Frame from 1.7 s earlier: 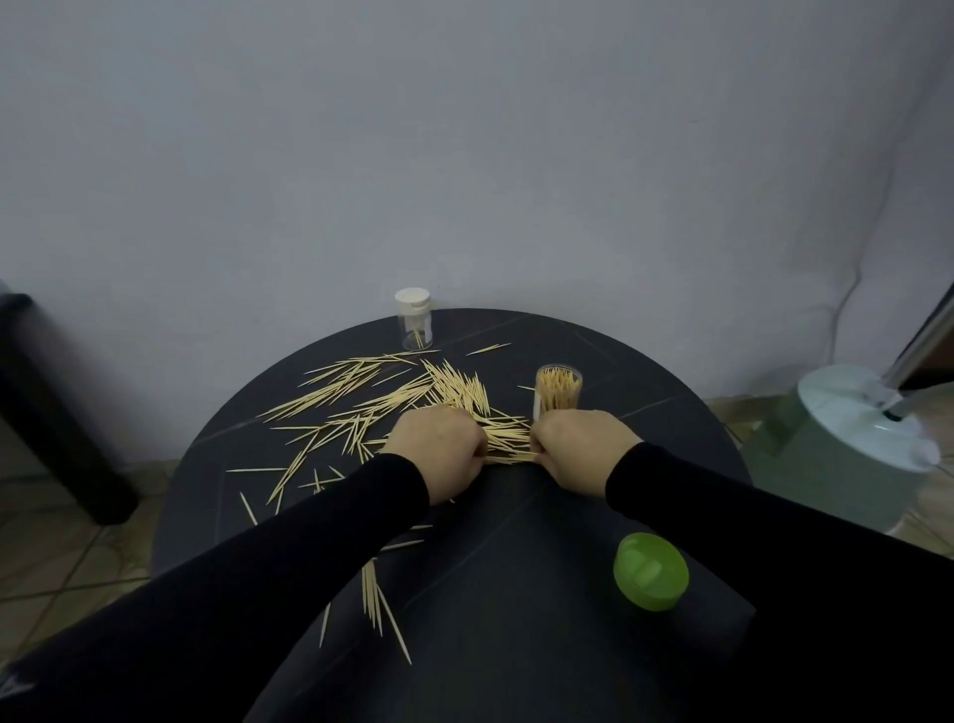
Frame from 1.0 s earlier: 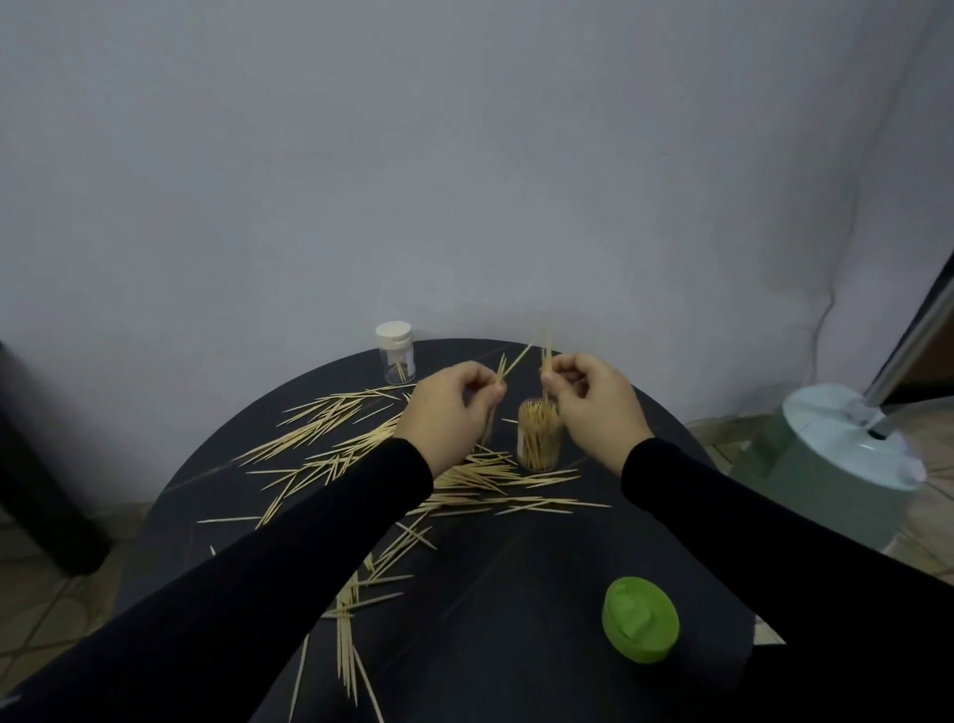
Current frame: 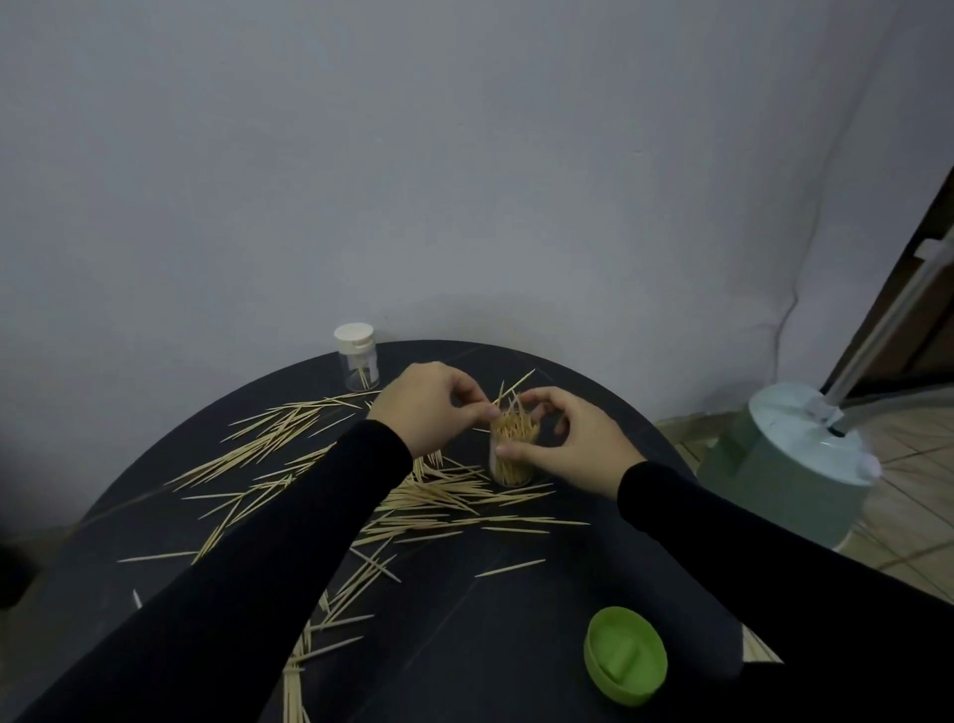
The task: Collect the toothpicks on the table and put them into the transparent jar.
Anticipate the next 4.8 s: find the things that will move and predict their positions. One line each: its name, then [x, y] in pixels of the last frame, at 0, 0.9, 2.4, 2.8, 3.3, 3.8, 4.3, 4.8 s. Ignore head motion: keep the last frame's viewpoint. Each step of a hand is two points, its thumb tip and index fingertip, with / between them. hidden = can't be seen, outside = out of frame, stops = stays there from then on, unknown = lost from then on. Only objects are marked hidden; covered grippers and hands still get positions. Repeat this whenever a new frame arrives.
left hand: [501, 404]/[492, 408] [523, 421]/[515, 377] [550, 437]/[545, 386] [511, 415]/[504, 381] [513, 557]/[504, 551] [465, 501]/[472, 476] [473, 496]/[468, 484] [457, 476]/[460, 474]
right hand: [496, 444]/[515, 398] [504, 441]/[516, 399] [525, 439]/[523, 403] [495, 440]/[515, 390] [519, 528]/[520, 514] [524, 505]/[512, 483] [525, 505]/[522, 496] [530, 501]/[525, 485]

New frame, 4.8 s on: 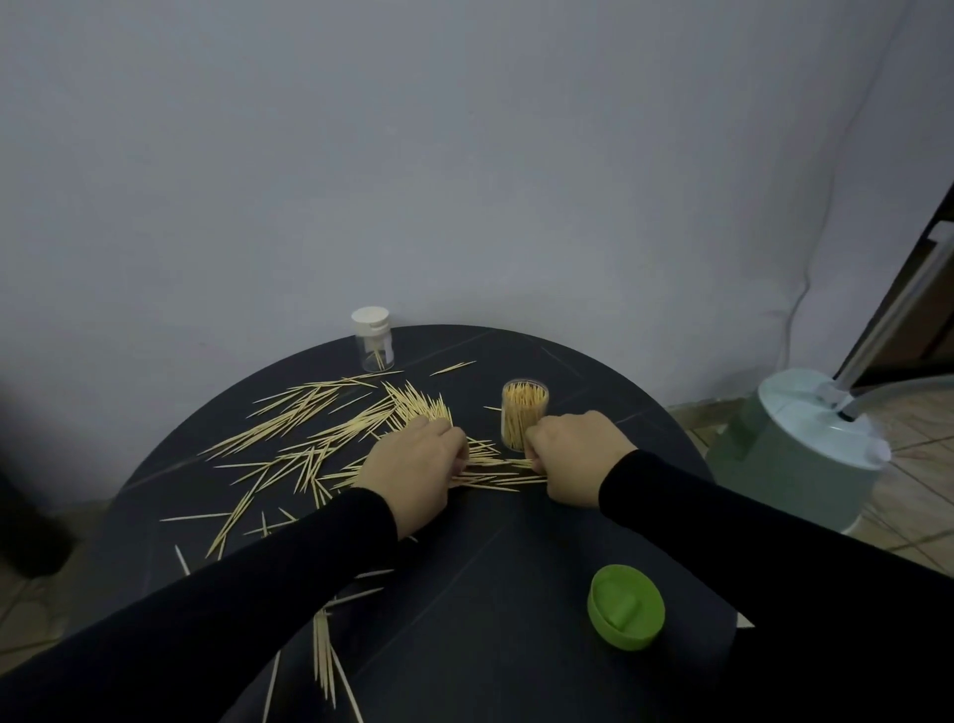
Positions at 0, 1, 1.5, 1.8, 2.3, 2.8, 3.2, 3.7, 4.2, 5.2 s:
small bunch of wooden toothpicks: [467, 468] [468, 389] [510, 363] [513, 378] [521, 385] hidden hidden hidden hidden hidden
small bunch of wooden toothpicks: [519, 464] [514, 412] [548, 362] [531, 378] hidden hidden hidden hidden hidden hidden
left hand: [469, 449]/[471, 447] [470, 373]/[476, 371] [499, 339]/[506, 335] [514, 370]/[520, 370] [492, 409]/[517, 341] [512, 417]/[530, 375] [533, 391]/[528, 352] [523, 417]/[512, 374] [487, 498]/[486, 491] [443, 467]/[447, 454]
right hand: [538, 472]/[533, 459] [513, 406]/[507, 408] [556, 347]/[550, 340] [528, 375]/[524, 370] [511, 420]/[520, 371] [499, 420]/[517, 397] [518, 417]/[526, 386] [516, 450]/[532, 406] [548, 440]/[559, 435] [483, 470]/[483, 450]

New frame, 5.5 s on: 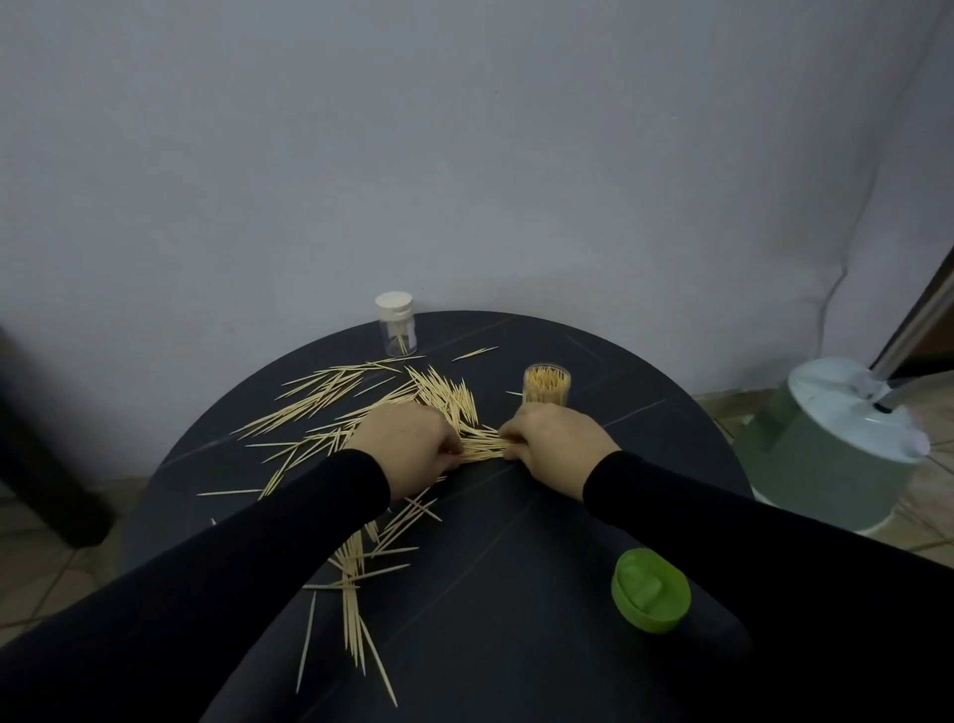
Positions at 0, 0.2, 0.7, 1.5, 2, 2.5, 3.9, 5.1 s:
small bunch of wooden toothpicks: [468, 452] [469, 450] [471, 446] [499, 370] [546, 339] [537, 356] hidden hidden
small bunch of wooden toothpicks: [495, 444] [499, 446] [509, 446] [545, 332] [561, 341] [550, 355] hidden hidden
left hand: [466, 448]/[470, 439] [472, 448]/[472, 440] [471, 440]/[468, 438] [494, 376]/[500, 375] [544, 327]/[548, 323] [537, 360]/[540, 356] [541, 364]/[547, 353] [469, 446]/[475, 439]
right hand: [502, 449]/[499, 432] [508, 445]/[503, 434] [527, 447]/[519, 436] [546, 339]/[539, 338] [561, 333]/[555, 330] [546, 361]/[545, 357] [540, 391]/[546, 355] [500, 447]/[501, 442]

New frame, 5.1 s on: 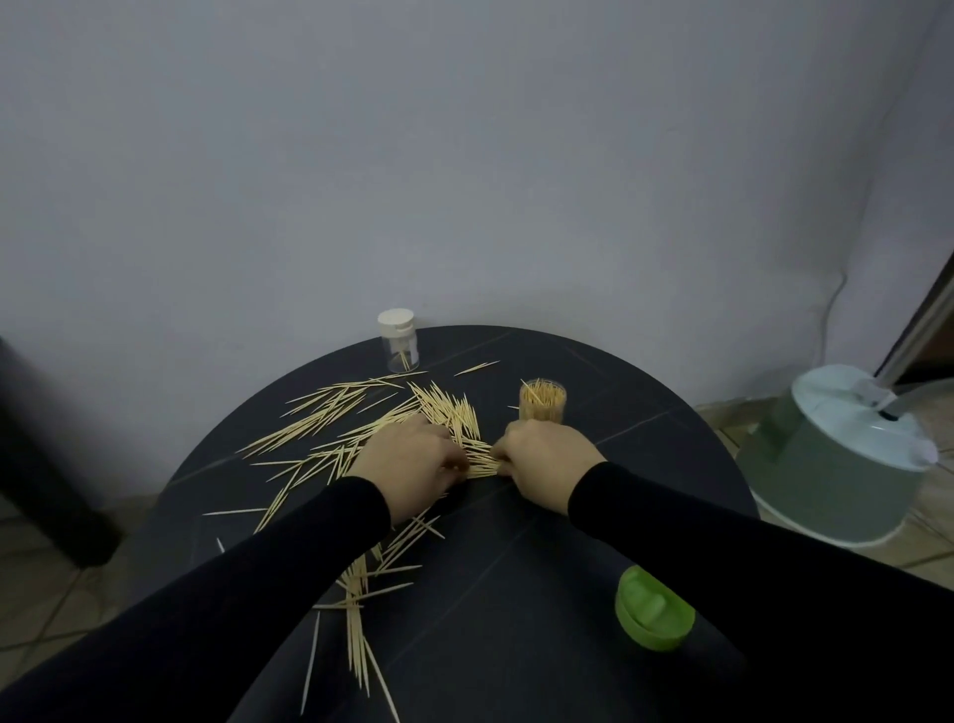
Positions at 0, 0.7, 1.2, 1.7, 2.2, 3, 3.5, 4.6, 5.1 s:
small bunch of wooden toothpicks: [470, 468] [470, 454] [512, 358] [533, 368] [543, 393] hidden hidden hidden hidden
small bunch of wooden toothpicks: [489, 459] [502, 436] [552, 350] [551, 372] [551, 392] hidden hidden hidden hidden
left hand: [471, 462]/[477, 455] [468, 442]/[474, 435] [512, 360]/[515, 357] [536, 377]/[537, 373] [530, 380]/[534, 366] [542, 388]/[551, 371] [570, 393]/[575, 364] [554, 415]/[544, 370] [508, 428]/[508, 386]
right hand: [502, 463]/[503, 458] [507, 435]/[501, 429] [545, 356]/[544, 351] [545, 386]/[548, 370] [531, 410]/[544, 371] [530, 412]/[541, 376] [545, 415]/[541, 385] [544, 412]/[555, 360] [522, 414]/[518, 381]

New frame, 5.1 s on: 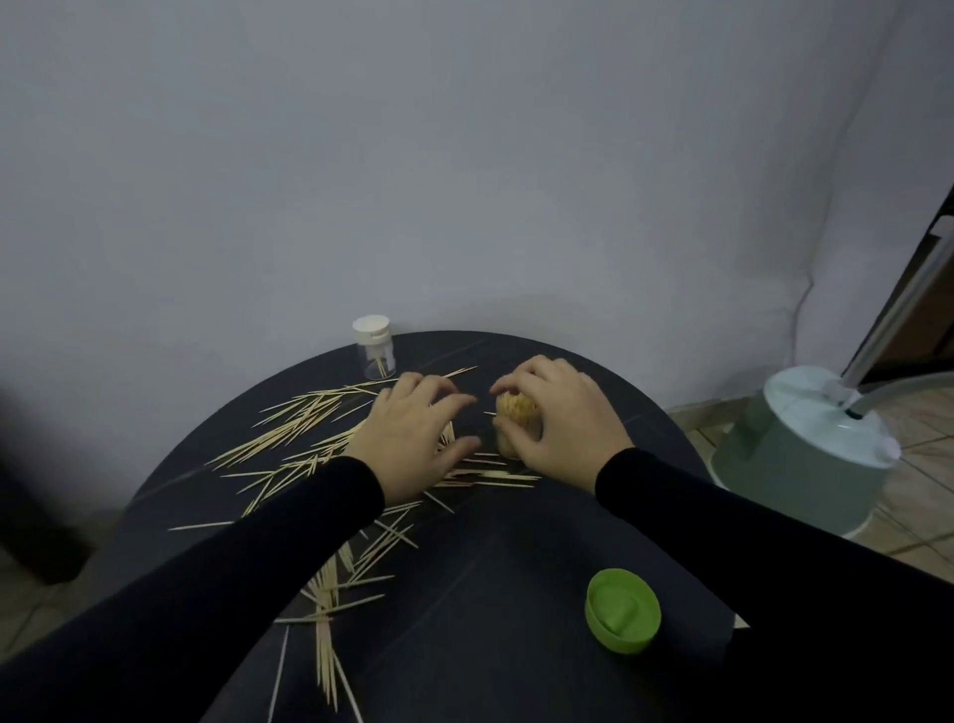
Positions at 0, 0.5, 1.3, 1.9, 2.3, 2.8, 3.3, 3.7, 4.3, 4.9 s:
small bunch of wooden toothpicks: hidden [435, 481] [445, 475] [450, 406] [500, 353] [502, 352] [517, 389] hidden hidden hidden
small bunch of wooden toothpicks: hidden [465, 475] [480, 459] [484, 391] [536, 349] [535, 363] [531, 384] hidden hidden hidden
left hand: [480, 436]/[481, 393] [433, 488]/[444, 467] [452, 468]/[452, 459] [449, 414]/[452, 406] [505, 358]/[511, 349] [507, 358]/[510, 346] [515, 386]/[516, 344] [545, 393]/[551, 360] [530, 420]/[515, 400] [541, 437]/[534, 401]
right hand: [494, 421]/[491, 388] [479, 474]/[472, 463] [498, 489]/[497, 469] [492, 400]/[488, 396] [533, 338]/[523, 338] [533, 361]/[522, 356] [541, 383]/[520, 373] [535, 415]/[515, 383] [519, 423]/[519, 376] [515, 423]/[517, 380]

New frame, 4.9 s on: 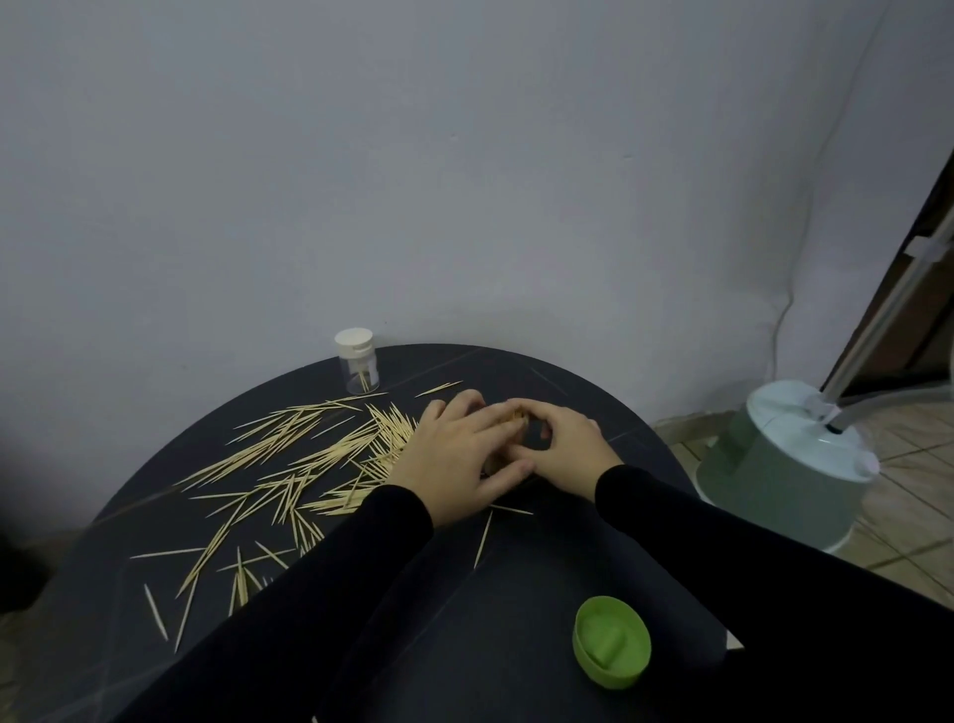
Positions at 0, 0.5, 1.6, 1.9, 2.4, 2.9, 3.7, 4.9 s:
small bunch of wooden toothpicks: hidden hidden [382, 500] [397, 500] [413, 489] [440, 399] [506, 400] hidden
small bunch of wooden toothpicks: hidden hidden [411, 500] [422, 499] [443, 476] [502, 377] [519, 402] hidden
left hand: [527, 458]/[520, 419] [508, 424]/[492, 399] [386, 501]/[387, 472] [396, 489]/[400, 483] [409, 483]/[411, 475] [441, 399]/[448, 401] [506, 398]/[511, 395] [515, 422]/[523, 415]
right hand: [501, 441]/[502, 397] [497, 453]/[511, 381] [413, 503]/[420, 479] [437, 492]/[434, 487] [454, 475]/[449, 463] [499, 390]/[499, 392] [516, 408]/[513, 399] [493, 449]/[496, 424]

